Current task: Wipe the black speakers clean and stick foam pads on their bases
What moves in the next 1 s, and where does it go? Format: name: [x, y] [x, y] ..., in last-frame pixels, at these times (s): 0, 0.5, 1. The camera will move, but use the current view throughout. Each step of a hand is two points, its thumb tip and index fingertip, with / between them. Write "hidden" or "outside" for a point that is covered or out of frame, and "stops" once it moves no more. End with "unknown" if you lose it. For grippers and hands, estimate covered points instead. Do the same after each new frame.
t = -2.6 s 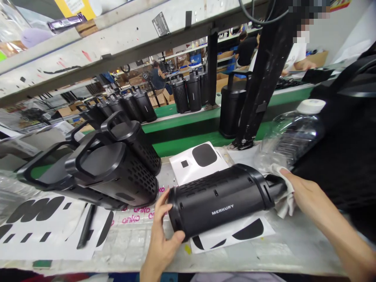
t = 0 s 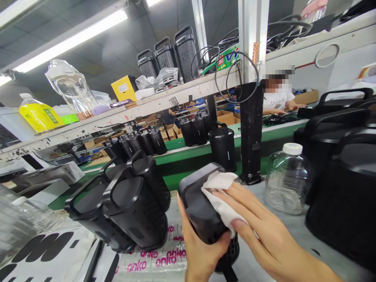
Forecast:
black speaker with handle: [209, 213] [249, 220] [261, 223]
white wiping cloth: [223, 197] [283, 234] [295, 158]
left hand: [221, 222]/[181, 193] [257, 253]/[207, 203] [275, 274]/[218, 203]
right hand: [230, 214]/[212, 191] [277, 213]/[250, 197] [302, 163]/[287, 158]

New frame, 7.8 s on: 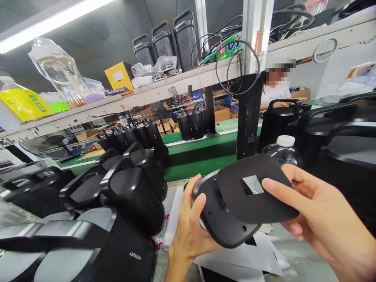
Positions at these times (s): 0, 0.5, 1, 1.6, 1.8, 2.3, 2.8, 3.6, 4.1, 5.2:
black speaker with handle: [222, 210] [217, 210] [216, 210] [225, 209] [226, 209] [216, 207] [220, 203] [220, 202] [220, 202] [223, 206]
black foam pad with square cutout: [256, 188] [256, 203] [246, 199] [256, 187] [271, 208] [242, 202] [232, 201] [229, 201] [229, 201] [229, 205]
left hand: [227, 224]/[203, 193] [230, 228]/[203, 192] [231, 228]/[205, 186] [230, 226]/[206, 186] [230, 225]/[207, 187] [233, 230]/[196, 178] [234, 229]/[193, 177] [234, 227]/[193, 177] [234, 225]/[194, 177] [232, 225]/[205, 186]
right hand: [257, 190]/[281, 195] [256, 183]/[289, 202] [248, 179]/[272, 200] [262, 177]/[270, 163] [258, 179]/[277, 184] [240, 184]/[264, 187] [234, 182]/[254, 186] [231, 181]/[250, 185] [230, 179]/[249, 185] [232, 183]/[245, 184]

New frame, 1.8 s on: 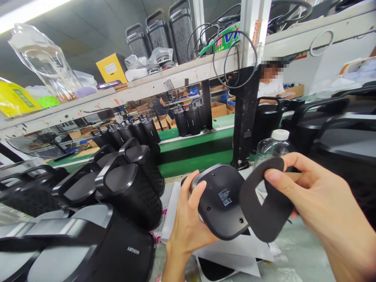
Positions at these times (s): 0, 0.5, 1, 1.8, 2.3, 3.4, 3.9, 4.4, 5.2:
black speaker with handle: [222, 201] [213, 200] [217, 197] [216, 195] [216, 195] [220, 199] [214, 190] [187, 207] [200, 210]
black foam pad with square cutout: [266, 199] [238, 195] [229, 194] [225, 194] [226, 194] [225, 198] [215, 189] [140, 210] hidden
left hand: [226, 217]/[204, 181] [229, 222]/[193, 173] [230, 221]/[190, 172] [230, 219]/[190, 171] [230, 217]/[191, 171] [228, 217]/[201, 180] [225, 212]/[191, 181] [166, 242]/[139, 203] [167, 219]/[159, 208]
right hand: [254, 172]/[272, 176] [237, 177]/[259, 179] [230, 175]/[250, 179] [228, 175]/[246, 178] [227, 173]/[245, 178] [228, 177]/[241, 177] [221, 171]/[216, 147] [228, 222]/[206, 171] [246, 214]/[243, 206]

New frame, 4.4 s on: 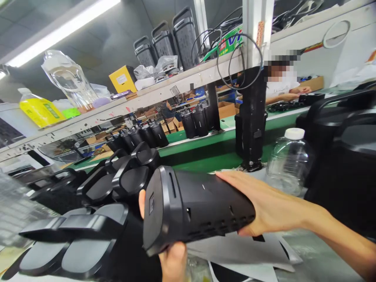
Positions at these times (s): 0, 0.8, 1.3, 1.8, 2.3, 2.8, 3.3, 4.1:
black speaker with handle: [197, 208] [210, 213] [210, 217] [212, 216] [225, 216] [232, 210] [235, 223] [241, 230]
white wiping cloth: hidden [264, 202] [282, 202] [231, 198] [233, 208] [208, 225] [275, 205] [275, 212]
left hand: [178, 242]/[151, 204] [177, 221]/[169, 210] [181, 231]/[168, 213] [193, 237]/[172, 213] [212, 261]/[182, 211] [208, 251]/[189, 215] [215, 270]/[182, 214] [210, 266]/[194, 212]
right hand: [240, 226]/[215, 174] [260, 218]/[256, 211] [318, 194]/[315, 193] [219, 200]/[212, 184] [222, 198]/[216, 185] [207, 220]/[202, 198] [284, 199]/[270, 180] [268, 184]/[268, 192]

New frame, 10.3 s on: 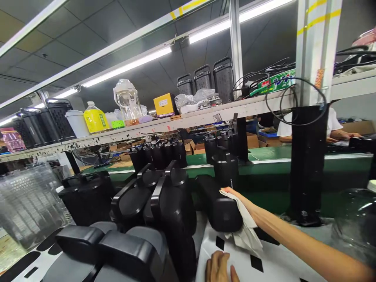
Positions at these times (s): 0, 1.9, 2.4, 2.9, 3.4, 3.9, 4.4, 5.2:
black speaker with handle: [219, 204] [205, 182] [205, 182] hidden hidden hidden hidden hidden
black speaker with handle: hidden hidden [304, 262] [298, 251] [241, 205] [243, 215] [247, 232] [314, 267]
white wiping cloth: [246, 226] hidden hidden [350, 254] outside stops
white foam pad backing sheet: [247, 259] [247, 259] [247, 259] [247, 259] outside [295, 221] outside outside

